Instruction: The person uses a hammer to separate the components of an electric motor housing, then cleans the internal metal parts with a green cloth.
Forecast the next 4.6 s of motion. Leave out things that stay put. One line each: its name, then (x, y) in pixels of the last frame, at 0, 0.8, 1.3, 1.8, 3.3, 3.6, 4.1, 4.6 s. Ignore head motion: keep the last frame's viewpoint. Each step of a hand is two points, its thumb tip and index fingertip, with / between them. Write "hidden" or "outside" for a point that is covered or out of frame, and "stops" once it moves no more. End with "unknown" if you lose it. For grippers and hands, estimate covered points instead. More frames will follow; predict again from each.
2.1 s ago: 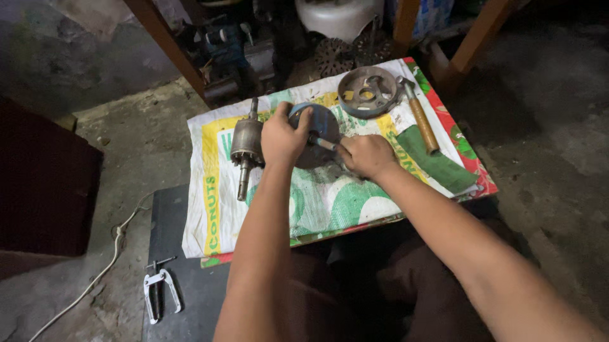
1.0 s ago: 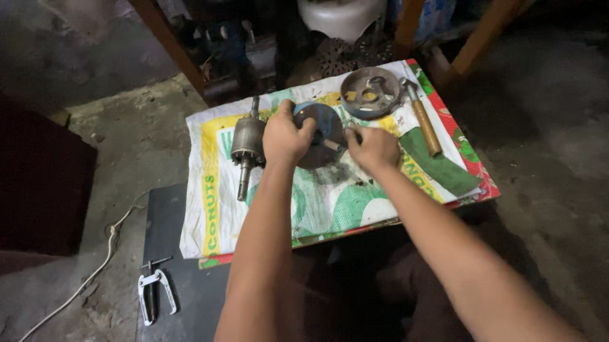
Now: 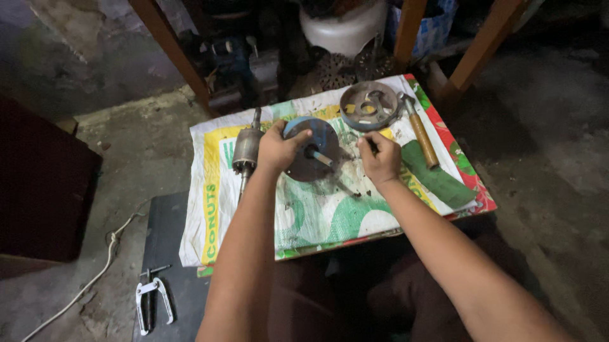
blue motor end cover with rotor and shaft: (310, 149) (306, 128) (330, 132) (325, 129) (299, 139) (298, 140) (297, 136) (297, 135)
rusty round end cover with vent holes: (369, 105) (369, 105) (369, 105) (369, 105) (369, 105) (369, 105) (367, 108) (357, 124)
thin pointed metal file: (369, 144) (376, 143) (380, 130) (383, 125) (392, 100) (297, 121) (352, 104) (398, 91)
small steel wrench: (377, 102) (377, 102) (377, 102) (377, 102) (365, 78) hidden hidden hidden
left hand: (311, 131)/(294, 128) (323, 150)/(319, 132) (325, 156)/(343, 145) (329, 153)/(332, 104) (277, 115)/(272, 119) (263, 109)/(264, 112) (278, 117)/(272, 112) (278, 117)/(272, 116)
right hand: (360, 139)/(361, 140) (364, 136)/(366, 140) (372, 145)/(382, 114) (371, 137)/(386, 119) (379, 94)/(383, 87) (308, 126)/(309, 113) (370, 142)/(372, 123) (380, 101)/(378, 103)

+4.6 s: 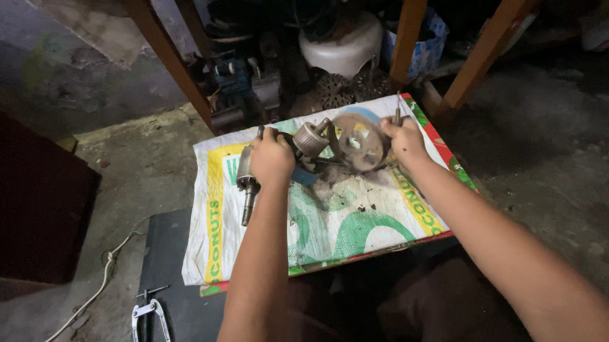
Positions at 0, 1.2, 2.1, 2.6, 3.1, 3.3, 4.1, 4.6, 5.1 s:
blue motor end cover with rotor and shaft: (301, 152) (323, 144) (322, 131) (322, 131) (322, 131) (316, 132) (339, 111) (345, 117) (345, 117)
rusty round end cover with vent holes: (359, 141) (370, 164) (373, 163) (331, 184) (312, 186) (313, 190) (317, 184) stops
green abrasive cloth: (442, 194) (442, 194) (442, 194) (442, 194) (442, 194) (442, 194) (442, 194) (442, 194) (346, 200)
thin pointed metal file: (398, 109) (412, 140) (423, 137) (427, 139) (380, 114) (335, 100) (367, 81) hidden hidden
left hand: (281, 135)/(275, 134) (337, 128)/(308, 112) (372, 170)/(344, 170) (306, 156)/(316, 163) (302, 179)/(291, 164) (309, 186)/(291, 165) (316, 190)/(294, 165) (330, 206)/(305, 167) (327, 196)/(308, 171)
right hand: (381, 119)/(379, 121) (391, 148)/(391, 145) (403, 148)/(394, 139) (405, 143)/(395, 147) (364, 123)/(364, 122) (322, 121)/(345, 115) (356, 101)/(367, 96) (387, 148)/(380, 130) (353, 160)/(347, 149)

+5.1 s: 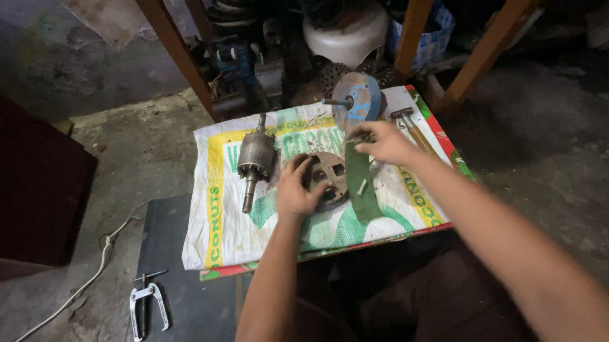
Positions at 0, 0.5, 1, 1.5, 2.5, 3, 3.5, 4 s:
green abrasive cloth: (360, 181) (333, 168) (347, 170) (351, 156) (356, 136) (350, 154) (346, 161) (341, 158)
left hand: (331, 183)/(312, 157) (318, 167)/(315, 150) (313, 157)/(308, 151) (338, 179)/(311, 147) (332, 171)/(309, 141) (325, 167)/(306, 151) (338, 192)/(305, 141) (339, 193)/(305, 145)
right hand: (358, 149)/(352, 137) (338, 160)/(328, 148) (341, 186)/(339, 172) (338, 162)/(343, 148) (337, 122)/(349, 101) (337, 143)/(352, 132) (333, 147)/(350, 142) (328, 146)/(345, 139)

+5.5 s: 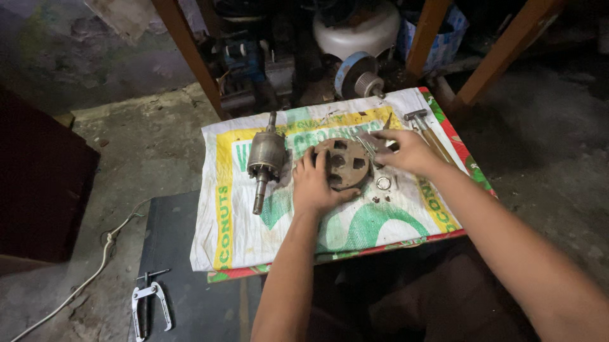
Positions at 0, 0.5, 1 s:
green abrasive cloth: (379, 145) (361, 160) (360, 168)
right hand: (378, 162)/(379, 130) (359, 175)/(354, 160) (352, 177)/(353, 170)

